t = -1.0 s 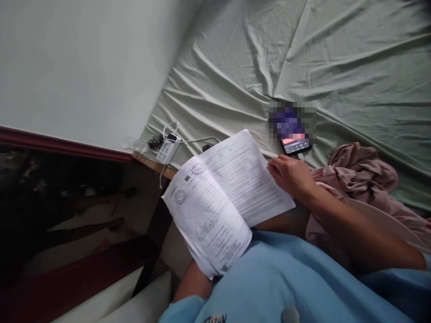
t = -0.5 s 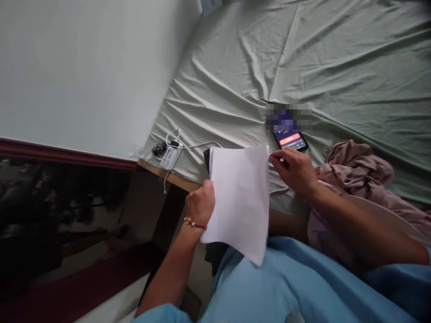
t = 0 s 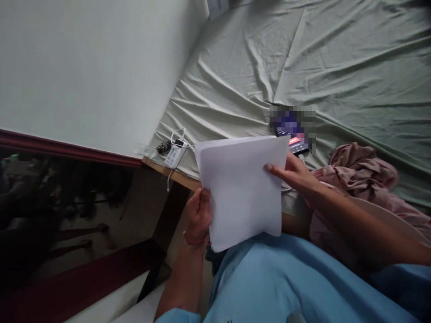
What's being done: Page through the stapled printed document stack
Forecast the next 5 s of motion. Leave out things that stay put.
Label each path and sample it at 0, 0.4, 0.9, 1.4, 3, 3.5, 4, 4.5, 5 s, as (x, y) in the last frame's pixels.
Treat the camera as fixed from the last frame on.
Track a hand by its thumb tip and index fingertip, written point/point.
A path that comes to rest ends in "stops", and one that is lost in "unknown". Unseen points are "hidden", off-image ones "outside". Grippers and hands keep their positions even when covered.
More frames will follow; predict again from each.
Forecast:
stapled printed document stack: (242, 190) (255, 188) (258, 191) (256, 195) (259, 197) (263, 203) (263, 202) (261, 200) (258, 199)
left hand: (206, 192)/(207, 205) (217, 185)/(223, 192) (224, 185)/(229, 190) (216, 181)/(222, 183) (223, 183)/(226, 180) (225, 186)/(225, 192) (226, 185)/(226, 185) (219, 182)/(223, 184) (218, 183)/(221, 184)
right hand: (265, 166)/(263, 152) (267, 164)/(265, 168) (264, 167)/(264, 173) (266, 166)/(263, 167) (268, 161)/(272, 170) unknown

